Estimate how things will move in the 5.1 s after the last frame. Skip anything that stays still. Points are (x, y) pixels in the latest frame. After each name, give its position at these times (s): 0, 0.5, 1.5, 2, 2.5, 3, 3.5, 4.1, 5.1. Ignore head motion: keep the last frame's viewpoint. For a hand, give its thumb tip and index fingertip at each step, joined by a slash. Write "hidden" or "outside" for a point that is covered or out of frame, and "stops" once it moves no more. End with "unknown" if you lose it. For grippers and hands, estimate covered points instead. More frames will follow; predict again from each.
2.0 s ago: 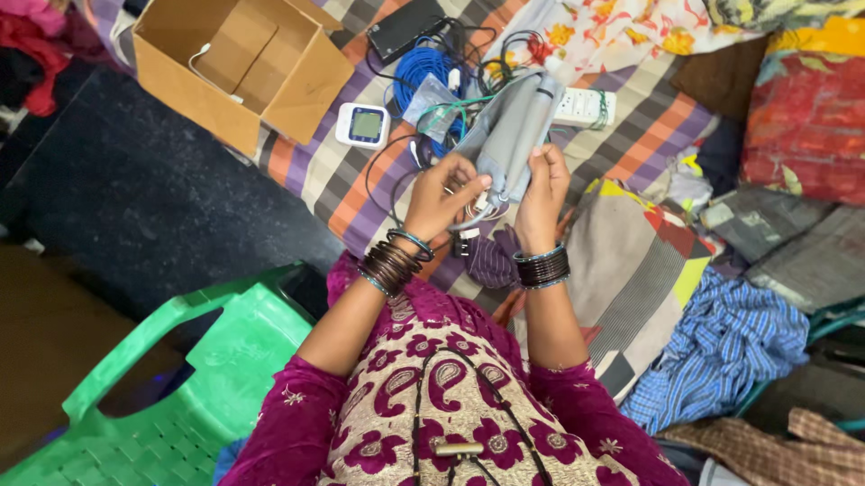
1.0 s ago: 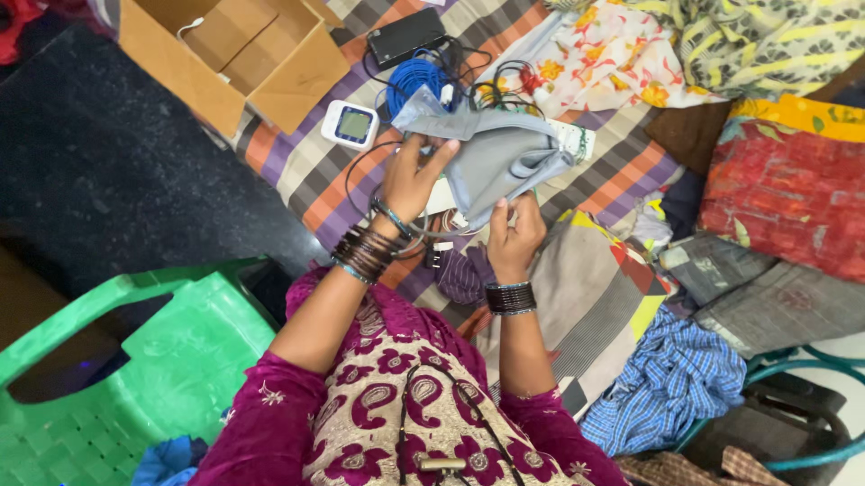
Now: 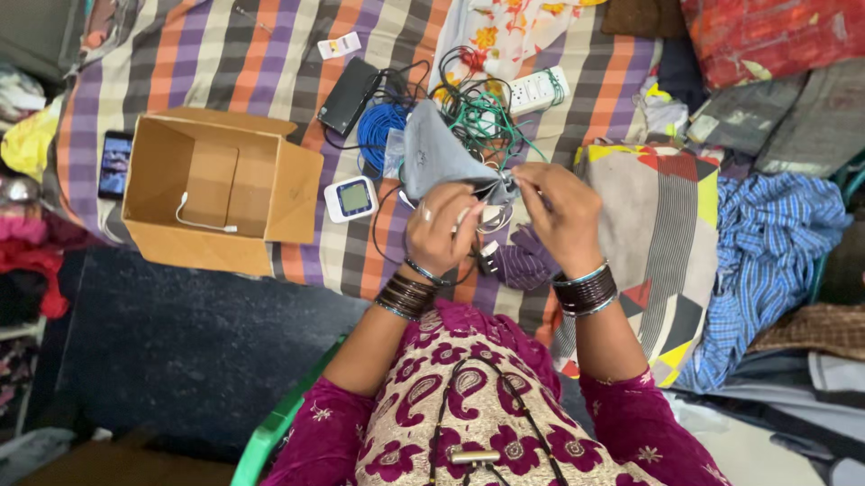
gray blood pressure cuff: (446, 159) (499, 174) (496, 188) (467, 156) (519, 121) (517, 123) (490, 114) (476, 74) (494, 162)
left hand: (480, 199)/(474, 193) (479, 190)/(494, 175) (475, 170)/(492, 158) (462, 93)/(479, 107) (466, 165)/(444, 141) (496, 170)/(492, 177) (502, 148)/(498, 145) (482, 106)/(462, 123) (464, 151)/(470, 140)
right hand: (523, 180)/(522, 172) (557, 171)/(554, 167) (574, 191)/(571, 180) (494, 183)/(528, 143) (542, 167)/(581, 140) (554, 173)/(578, 150) (536, 184)/(558, 170) (504, 196)/(516, 203) (499, 181)/(523, 158)

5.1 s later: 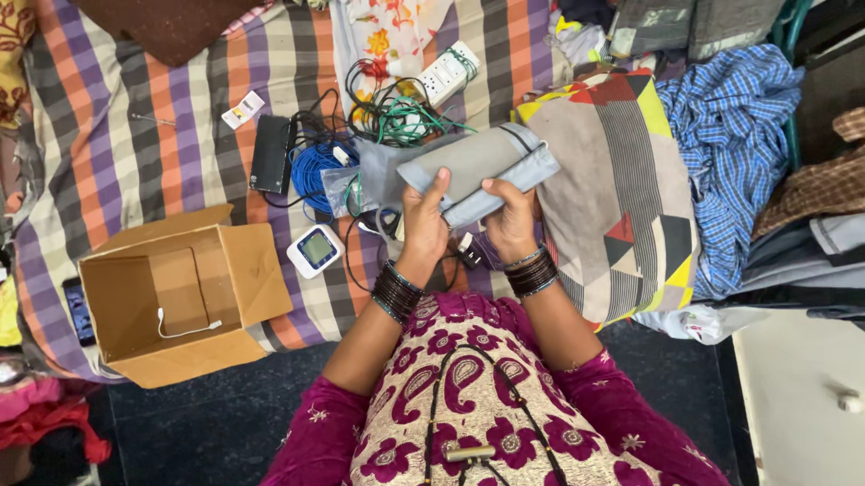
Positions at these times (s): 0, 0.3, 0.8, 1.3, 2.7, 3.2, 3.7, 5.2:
gray blood pressure cuff: (476, 169) (481, 171) (496, 163) (498, 169) (532, 153) (492, 249) (503, 236) (501, 225)
left hand: (444, 172)/(445, 159) (441, 167)/(441, 155) (486, 177)/(474, 157) (480, 174)/(468, 161) (475, 187)/(469, 145) (496, 200)/(490, 169) (491, 257)/(494, 220) (506, 209)/(479, 165)
right hand: (488, 184)/(500, 152) (499, 186)/(508, 154) (499, 176)/(515, 152) (503, 190)/(507, 169) (489, 208)/(498, 169) (511, 186)/(523, 171) (520, 265)/(527, 217) (477, 167)/(484, 152)

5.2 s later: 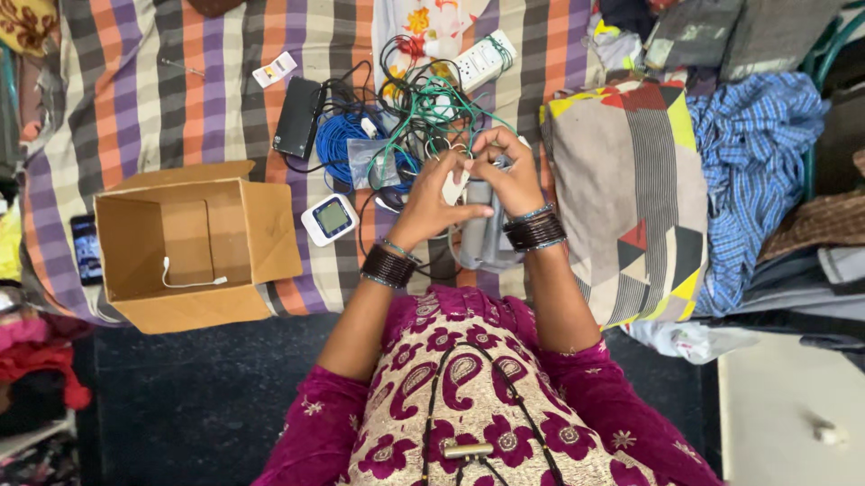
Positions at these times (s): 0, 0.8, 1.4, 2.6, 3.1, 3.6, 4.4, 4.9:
gray blood pressure cuff: (482, 227) (468, 192) (493, 159) (517, 146) (529, 163) (493, 211) (506, 185) (488, 206)
left hand: (490, 212)/(470, 163) (450, 152)/(454, 150) (474, 167)/(455, 127) (475, 178)/(492, 146) (490, 198)/(527, 171) (510, 189)/(502, 156) (508, 182)/(488, 184) (493, 175)/(482, 177)
right hand: (468, 165)/(477, 150) (495, 200)/(493, 165) (534, 154)/(499, 154) (541, 149)/(516, 148) (548, 143)/(525, 139) (534, 174)/(515, 152) (504, 192)/(520, 173) (517, 184)/(506, 156)

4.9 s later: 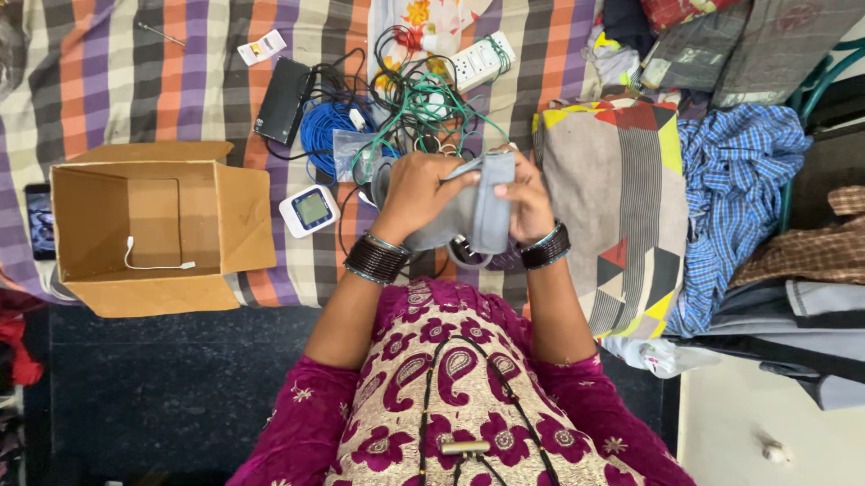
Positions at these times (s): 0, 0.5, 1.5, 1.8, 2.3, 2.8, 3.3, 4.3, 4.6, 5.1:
gray blood pressure cuff: (470, 207) (467, 176) (541, 159) (574, 218) (654, 326) (616, 439) (619, 449) (620, 308) (594, 293) (616, 265)
left hand: (477, 176)/(466, 177) (465, 176)/(459, 147) (525, 176)/(529, 165) (556, 216)/(562, 212) (642, 347)/(690, 335) (642, 427)/(671, 418) (658, 464)/(654, 440) (656, 302)/(650, 314) (635, 303)/(632, 304) (627, 266)/(633, 245)
right hand: (502, 187)/(494, 157) (505, 191)/(484, 169) (509, 210)/(544, 176) (527, 271)/(575, 236) (614, 367)/(597, 373) (657, 456)/(626, 447) (689, 479)/(678, 468) (633, 331)/(635, 337) (622, 301)/(618, 309) (621, 333)/(636, 344)

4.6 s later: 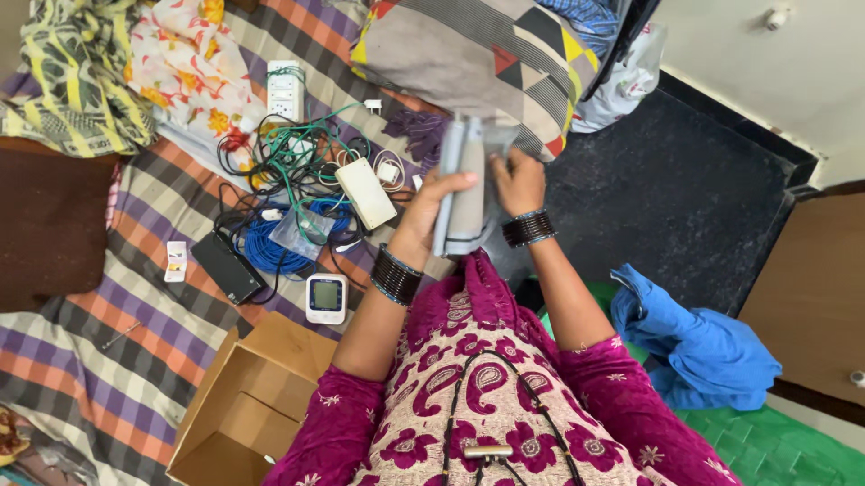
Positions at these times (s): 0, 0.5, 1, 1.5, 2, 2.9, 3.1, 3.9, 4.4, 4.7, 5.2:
gray blood pressure cuff: (464, 186) (437, 162) (469, 160) (495, 188) (489, 174) (508, 180) (513, 189) (497, 202) (490, 195) (491, 201) (488, 181)
left hand: (467, 173)/(478, 167) (437, 158)/(431, 134) (450, 156)/(453, 134) (484, 184)/(477, 157) (490, 195)/(486, 179) (500, 188)/(493, 183) (507, 189)/(501, 184) (495, 176)/(485, 187) (485, 172)/(472, 184) (484, 170)/(474, 175) (490, 172)/(478, 178)
right hand: (497, 156)/(505, 160) (539, 162)/(562, 150) (468, 202)/(486, 160) (499, 209)/(519, 147) (500, 178)/(525, 172) (532, 190)/(543, 191) (562, 176)/(562, 180) (502, 174)/(520, 177) (505, 174)/(519, 174) (519, 188)/(525, 193) (503, 179)/(513, 184)

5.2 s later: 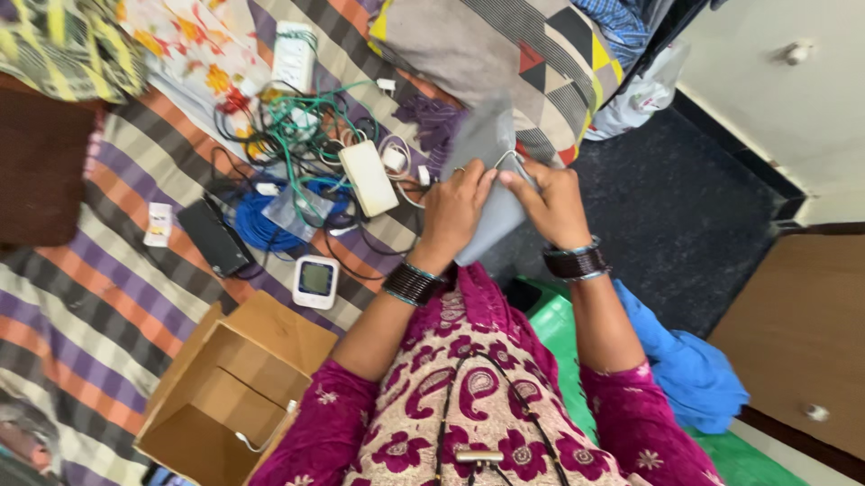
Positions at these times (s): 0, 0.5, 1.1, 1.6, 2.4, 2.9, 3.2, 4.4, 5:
gray blood pressure cuff: (489, 182) (484, 189) (503, 196) (514, 211) (510, 215) (506, 225) (505, 223) (486, 223) (500, 219)
left hand: (493, 174)/(480, 178) (500, 182)/(489, 185) (505, 179)/(497, 175) (488, 205)/(494, 175) (485, 189)/(472, 187) (489, 182)/(484, 181) (489, 189)/(486, 185) (478, 176)/(477, 178) (462, 161)/(458, 168)
right hand: (506, 182)/(515, 188) (509, 189)/(520, 177) (516, 192)/(528, 200) (535, 193)/(541, 208) (527, 195)/(522, 171) (526, 216)/(506, 197) (535, 205)/(516, 189) (484, 212)/(490, 203) (544, 226)/(543, 226)

